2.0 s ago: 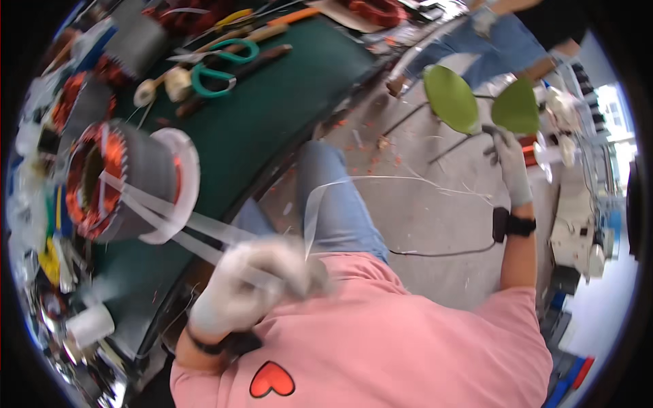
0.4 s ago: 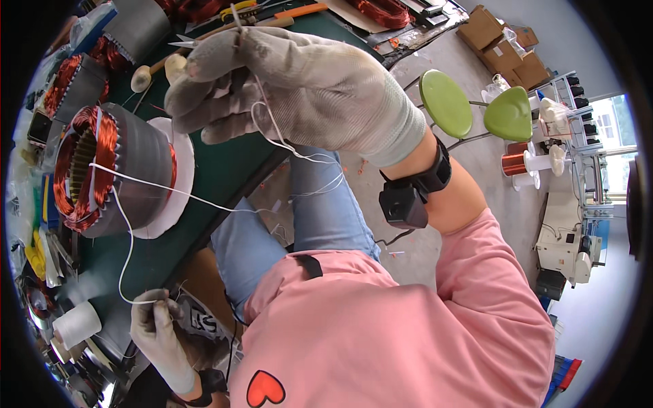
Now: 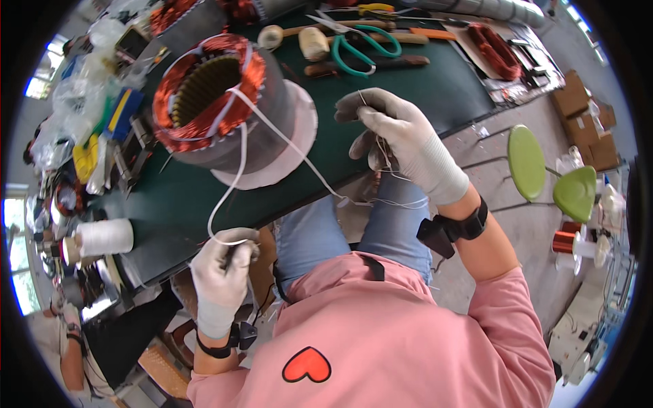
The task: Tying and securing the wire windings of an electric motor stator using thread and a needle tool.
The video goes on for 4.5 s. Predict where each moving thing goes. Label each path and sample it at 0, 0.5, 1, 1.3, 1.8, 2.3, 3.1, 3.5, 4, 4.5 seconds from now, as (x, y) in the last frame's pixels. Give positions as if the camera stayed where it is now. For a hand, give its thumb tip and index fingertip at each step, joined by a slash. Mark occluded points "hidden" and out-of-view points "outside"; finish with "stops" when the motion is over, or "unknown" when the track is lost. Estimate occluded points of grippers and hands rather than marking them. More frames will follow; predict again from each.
white binding thread: (296, 150) (270, 182) (309, 134) (298, 146) (289, 167) (298, 148) (283, 163) (294, 160) (296, 147) (314, 154)
metal lacing needle: (237, 243) (316, 289) (265, 234) (264, 227) (264, 217) (264, 207) (264, 235) hidden hidden hidden
left hand: (242, 240)/(250, 235) (314, 286)/(318, 273) (242, 217)/(270, 226) (209, 207)/(241, 206) (286, 195)/(291, 171) (282, 221)/(270, 212) (298, 236)/(263, 241) (298, 283)/(190, 166) (272, 205)/(278, 197) (309, 216)/(307, 191)
right hand: (362, 108)/(340, 106) (300, 240)/(289, 227) (342, 171)/(334, 187) (338, 178)/(331, 190) (297, 211)/(302, 217) (311, 181)/(305, 193) (307, 214)/(314, 219) (322, 213)/(336, 205) (337, 171)/(338, 213) (344, 199)/(346, 207)

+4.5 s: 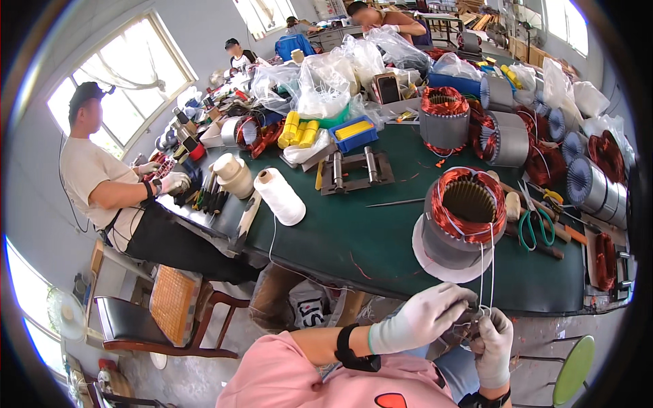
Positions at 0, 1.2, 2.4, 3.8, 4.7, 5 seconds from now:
grey stator with copper windings: (462, 217) (458, 211) (465, 211) (471, 206) stops
white binding thread: (488, 280) (479, 275) (478, 284) (494, 237) (478, 253) (478, 256)
left hand: (462, 312)/(472, 298) (445, 173)/(451, 157) (461, 235)/(484, 216) (458, 236)/(471, 229) (469, 236)/(484, 229) (475, 236)/(484, 230)
right hand: (483, 316)/(477, 322) (523, 341)/(521, 325) (510, 333)/(507, 318) (483, 244)/(486, 226) (503, 269)/(476, 282) (500, 273)/(474, 290)

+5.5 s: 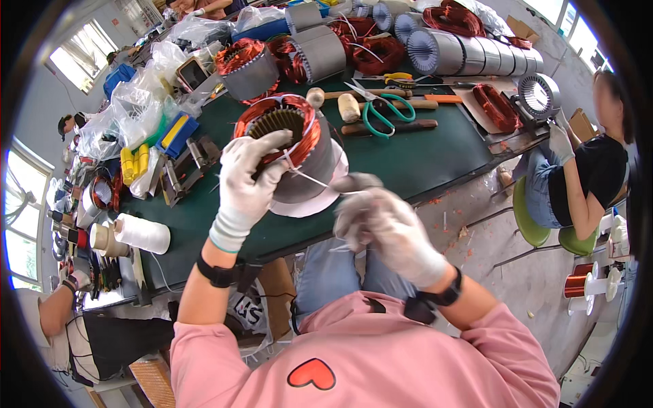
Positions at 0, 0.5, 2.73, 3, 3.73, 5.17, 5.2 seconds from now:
grey stator with copper windings: (286, 145) (287, 147) (296, 154) (296, 147) (297, 146) (290, 145) (286, 146)
white binding thread: (311, 178) (317, 193) (342, 204) (331, 196) (355, 173) (363, 191) (372, 189)
metal lacing needle: hidden hidden hidden hidden (266, 105) (247, 164) (243, 166)
left hand: (289, 161)/(284, 137) (407, 249)/(407, 227) (298, 157)/(308, 149) (295, 155)/(306, 148) (272, 117)/(274, 109) (275, 162)/(264, 157) (268, 167)/(257, 160)
right hand: (384, 203)/(341, 208) (399, 293)/(380, 282) (518, 251)/(513, 237) (379, 245)/(368, 252) (484, 229)/(478, 224) (480, 195)/(463, 188) (503, 203)/(491, 195)

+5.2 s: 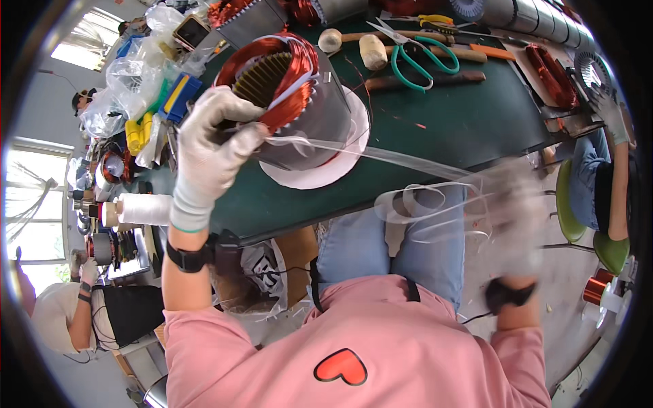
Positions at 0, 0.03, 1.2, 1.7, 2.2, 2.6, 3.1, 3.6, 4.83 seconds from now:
grey stator with copper windings: (286, 100) (280, 102) (292, 94) (305, 113) (298, 118) (292, 99) (286, 91) stops
white binding thread: (393, 158) (406, 154) (288, 132) (392, 163) (349, 167) (415, 137) (320, 133) (338, 127) (331, 149)
metal lacing needle: (233, 129) (228, 132) (292, 141) hidden hidden hidden hidden hidden (306, 171)
left hand: (269, 123)/(257, 116) (260, 130)/(248, 121) (259, 85)/(280, 71) (273, 122)/(286, 112) (279, 128)/(291, 115) (277, 128)/(288, 114) (291, 151)/(283, 130) (292, 120)/(276, 117) (280, 122)/(292, 87)
right hand: (538, 191)/(520, 176) (560, 205)/(548, 191) (303, 151)/(299, 161) (526, 267)/(532, 238) (548, 277)/(549, 262) (547, 178)/(534, 172) (376, 161)/(336, 178) (371, 156)/(358, 164) (328, 201)/(305, 200)

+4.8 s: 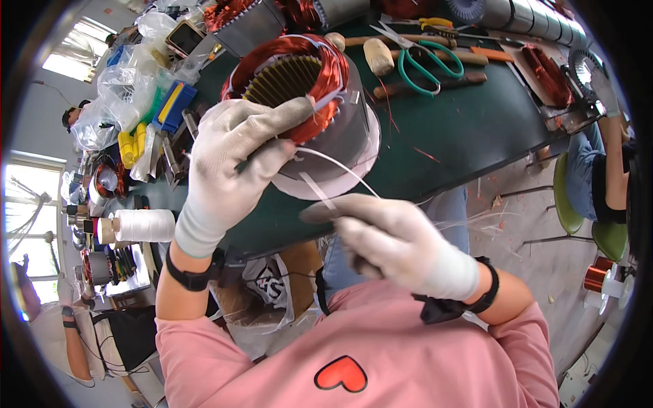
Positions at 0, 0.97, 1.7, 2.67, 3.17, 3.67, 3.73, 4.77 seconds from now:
grey stator with copper windings: (296, 105) (296, 103) (317, 124) (282, 92) (303, 105) (295, 115) (297, 111) (303, 102)
white binding thread: (342, 166) (327, 149) (348, 193) (358, 160) (338, 170) (403, 166) (416, 164) (342, 145)
metal lacing needle: (317, 191) hidden hidden (429, 99) hidden hidden hidden (328, 157)
left hand: (287, 141)/(299, 102) (231, 83)/(262, 51) (308, 132)/(321, 118) (301, 139)/(285, 118) (302, 130)/(284, 126) (282, 141)/(266, 128) (283, 143)/(269, 129) (284, 94)/(284, 87)
right hand: (344, 222)/(317, 221) (367, 239)/(325, 200) (554, 263)/(558, 246) (376, 181)/(345, 198) (379, 189)/(364, 195) (518, 215)/(504, 206) (552, 210)/(543, 201) (341, 166)/(311, 179)

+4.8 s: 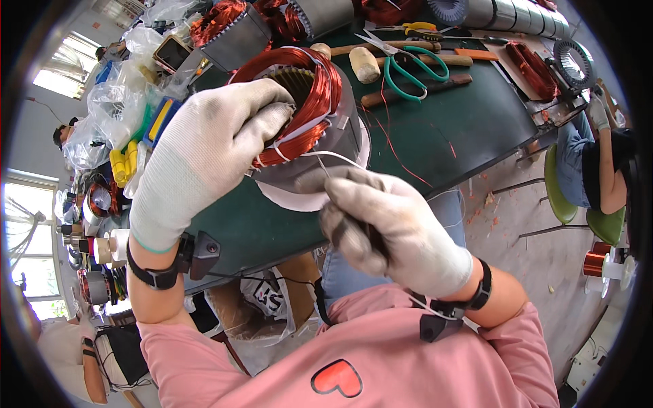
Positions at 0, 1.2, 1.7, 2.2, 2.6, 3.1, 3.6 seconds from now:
white binding thread: (337, 156) (405, 188) (427, 176) (406, 191) (391, 204) (409, 205) (408, 169)
metal lacing needle: (323, 168) hidden (455, 259) (397, 231) (352, 233) (348, 233) (309, 283)
left hand: (278, 108)/(277, 100) (193, 141)/(204, 118) (430, 249)/(448, 240) (366, 221)/(374, 212) (322, 231)/(331, 219) (316, 246)/(328, 232) (299, 291)/(286, 268)
right hand: (337, 176)/(307, 190) (562, 143)/(554, 126) unknown

